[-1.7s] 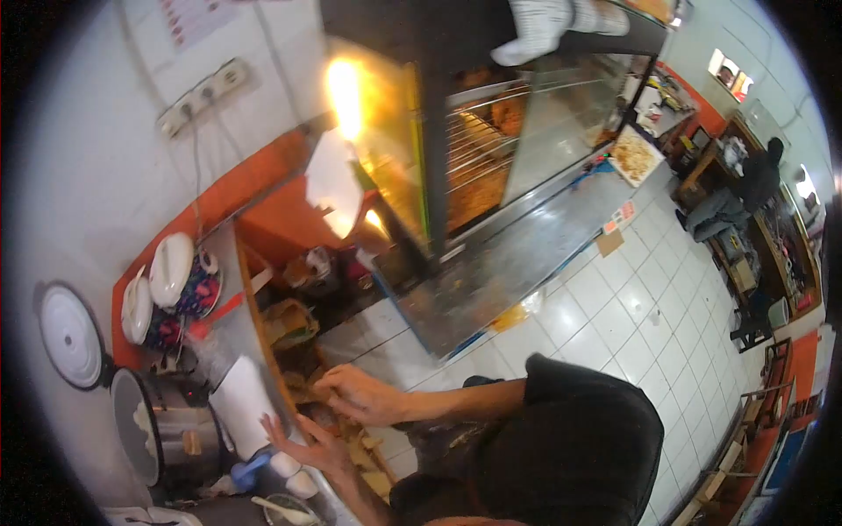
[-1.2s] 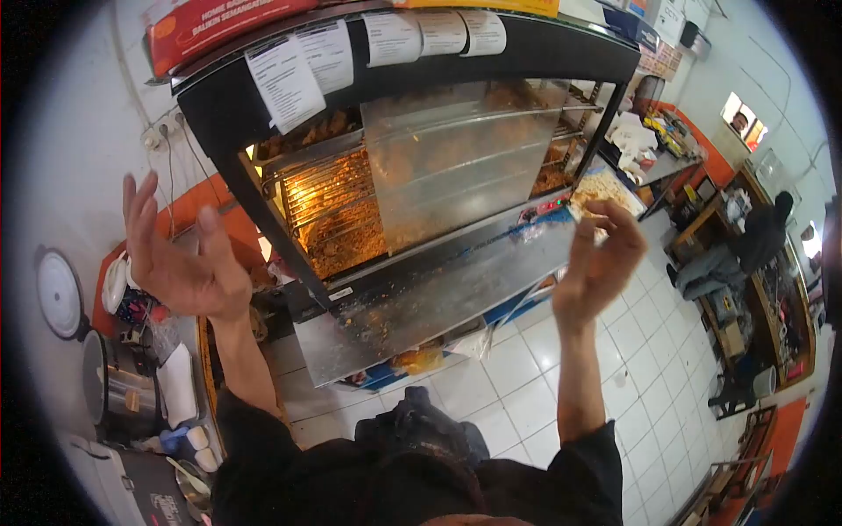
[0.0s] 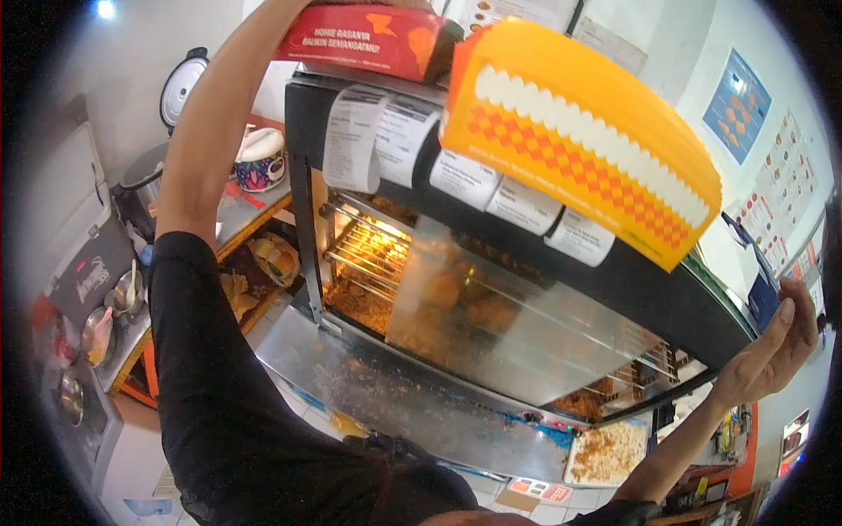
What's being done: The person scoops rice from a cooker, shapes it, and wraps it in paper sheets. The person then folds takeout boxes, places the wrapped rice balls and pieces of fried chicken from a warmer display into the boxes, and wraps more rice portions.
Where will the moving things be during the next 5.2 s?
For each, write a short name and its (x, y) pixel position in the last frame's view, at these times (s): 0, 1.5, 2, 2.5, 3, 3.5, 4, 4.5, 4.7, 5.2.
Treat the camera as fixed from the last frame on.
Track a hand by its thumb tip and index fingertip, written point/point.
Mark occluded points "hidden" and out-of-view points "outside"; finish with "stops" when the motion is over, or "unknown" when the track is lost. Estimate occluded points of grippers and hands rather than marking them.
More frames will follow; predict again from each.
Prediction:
red and white takeout box: hidden (725, 226) (708, 221) (704, 221) (724, 218) (728, 239) (733, 234) (797, 382) (620, 514) (482, 510)
red and white takeout box: hidden hidden hidden hidden hidden hidden hidden hidden (621, 512) (491, 474)
left hand: (421, 9)/(415, 14) (596, 63)/(576, 55) (601, 63)/(584, 53) (745, 262)/(771, 224) (704, 293)/(724, 265) (703, 285)/(715, 264) (709, 268)/(705, 258) (685, 403)/(697, 383) (586, 466)/(590, 457) (437, 479)/(438, 470)

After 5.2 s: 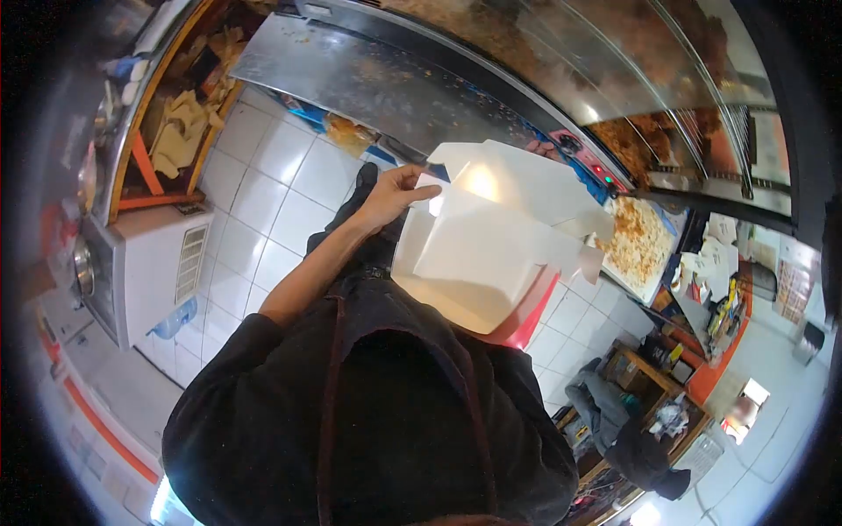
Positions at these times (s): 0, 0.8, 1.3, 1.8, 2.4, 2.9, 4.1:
red and white takeout box: (487, 250) (265, 119) (356, 117) (365, 128) (306, 118) (267, 121) (239, 137)
red and white takeout box: (507, 197) (425, 130) hidden hidden hidden hidden (338, 66)
left hand: (434, 190)/(438, 178) (217, 114)/(232, 105) (299, 81)/(305, 77) (323, 105)/(336, 98) (255, 152)/(261, 116) (249, 204)/(260, 199) (177, 169)/(181, 154)
right hand: (514, 227)/(524, 218) (465, 174)/(482, 170) (439, 133)/(430, 125) (421, 152)/(434, 149) (376, 92)/(382, 94) (308, 116)/(312, 109) (329, 176)/(317, 142)

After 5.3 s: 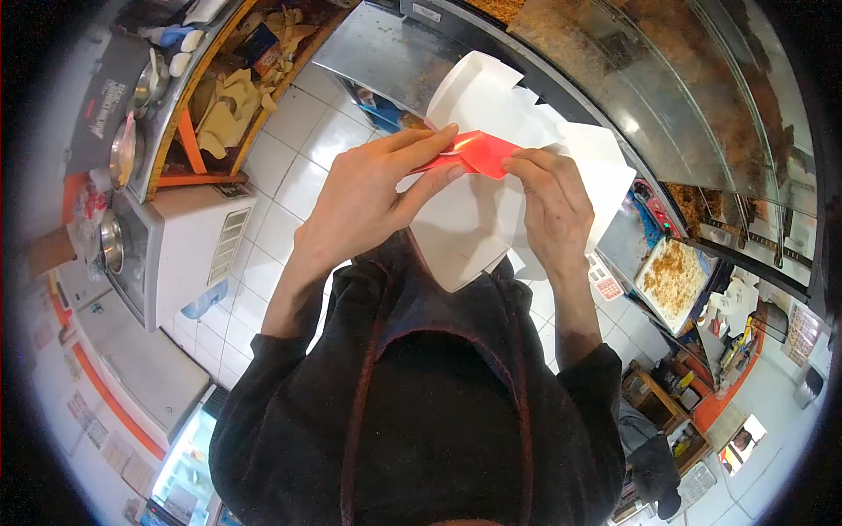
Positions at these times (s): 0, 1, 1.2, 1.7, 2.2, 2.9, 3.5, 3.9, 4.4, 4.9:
red and white takeout box: (493, 204) (507, 197) (515, 206) (610, 196) (625, 189) stops
red and white takeout box: (480, 99) (480, 99) (480, 99) (511, 126) (428, 133) (394, 189) (405, 189) (439, 187) (497, 194) (501, 197)
right hand: (520, 174)/(513, 161) (512, 194)/(504, 167) (498, 193)/(489, 162) (575, 236)/(575, 224) (533, 224)/(541, 219) (469, 155)/(463, 142) (470, 176)/(471, 181) (494, 196)/(497, 193) (535, 213)/(535, 199) (560, 214)/(552, 209)

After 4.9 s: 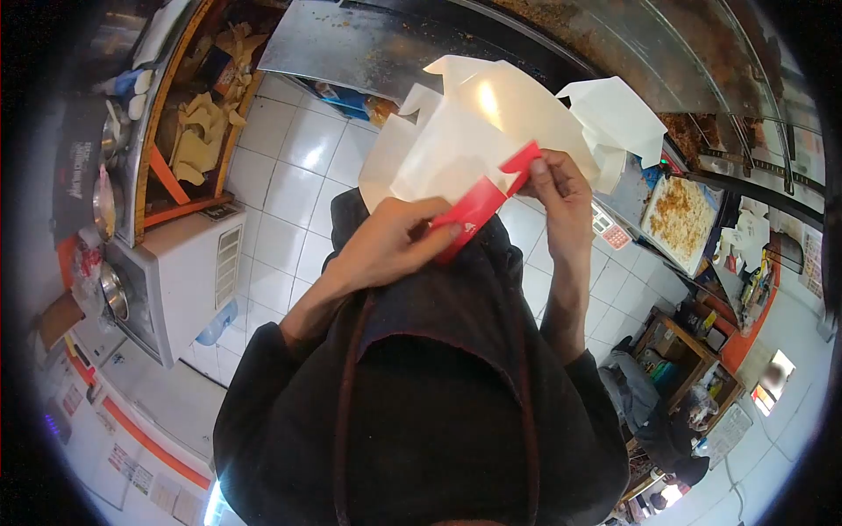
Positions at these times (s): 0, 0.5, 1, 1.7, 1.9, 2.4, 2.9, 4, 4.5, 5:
red and white takeout box: (616, 125) (616, 125) (616, 125) (616, 125) (616, 125) (616, 125) (616, 125) (599, 135) (550, 104) (557, 103)
red and white takeout box: (463, 158) (473, 151) (476, 144) (508, 168) (504, 179) (526, 183) (523, 172) (429, 56) (438, 45) (432, 44)
left hand: (459, 234)/(462, 220) (459, 217)/(460, 214) (413, 140)/(399, 112) (432, 99)/(446, 92) (456, 118)/(476, 110) (478, 134)/(491, 103) (471, 133)/(472, 100) (370, 74)/(370, 71) (381, 61)/(375, 59) (285, 97)/(267, 91)
right hand: (534, 164)/(525, 159) (502, 186)/(500, 179) (500, 205)/(495, 194) (543, 137)/(547, 109) (552, 133)/(551, 124) (539, 166)/(528, 129) (546, 153)/(539, 120) (616, 179)/(629, 197) (565, 153)/(569, 154) (598, 148)/(625, 152)

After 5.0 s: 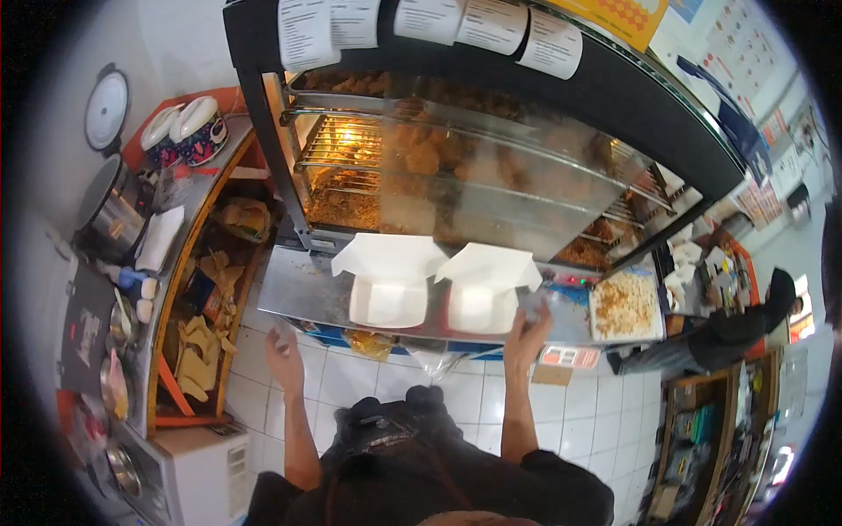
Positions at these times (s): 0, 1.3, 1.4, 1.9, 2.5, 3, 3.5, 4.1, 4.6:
paper-wrapped rice ball: (149, 288) (150, 292) (148, 293) (226, 292) (380, 299) (458, 309) (467, 307) stops
paper-wrapped rice ball: (145, 310) (145, 309) (147, 313) (176, 325) (320, 312) (384, 300) stops
left hand: (292, 335)/(274, 329) (138, 300)/(143, 310) (142, 301)/(144, 317) (167, 318)/(180, 312) (313, 309)/(323, 304) (401, 326)/(387, 302) (377, 319)/(357, 298) (410, 361)/(414, 354) (409, 379)/(415, 357)
right hand: (517, 312)/(538, 302) (144, 296)/(151, 282) (141, 297)/(148, 283) (214, 272)/(233, 272) (366, 290)/(389, 282) (472, 296)/(467, 293) (466, 296)/(478, 288) (412, 387)/(413, 386) (414, 377)/(414, 373)

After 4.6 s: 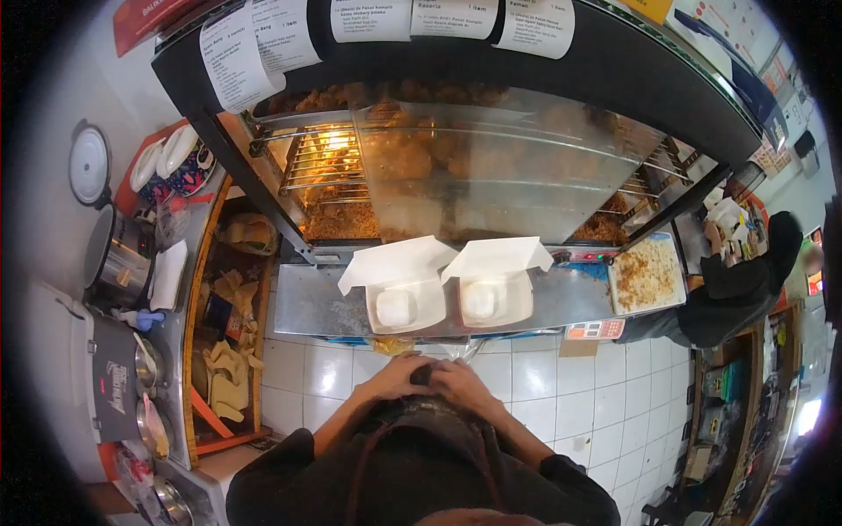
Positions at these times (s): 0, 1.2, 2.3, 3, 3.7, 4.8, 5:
clear plastic bag: hidden (431, 343) (558, 383) (569, 370) hidden hidden hidden
clear plastic glove: hidden hidden hidden (673, 227) (692, 242) (658, 296) (658, 282)
left hand: (432, 386)/(436, 363) (393, 295)/(399, 305) (539, 384)/(544, 365) (572, 376)/(564, 376) (644, 339)/(638, 328) (637, 336)/(640, 331) (636, 345)/(640, 336)
right hand: (437, 382)/(437, 378) (502, 332)/(489, 332) (577, 375)/(574, 373) (651, 290)/(649, 284) (681, 254)/(674, 238) (671, 266)/(647, 246) (646, 252)/(637, 231)

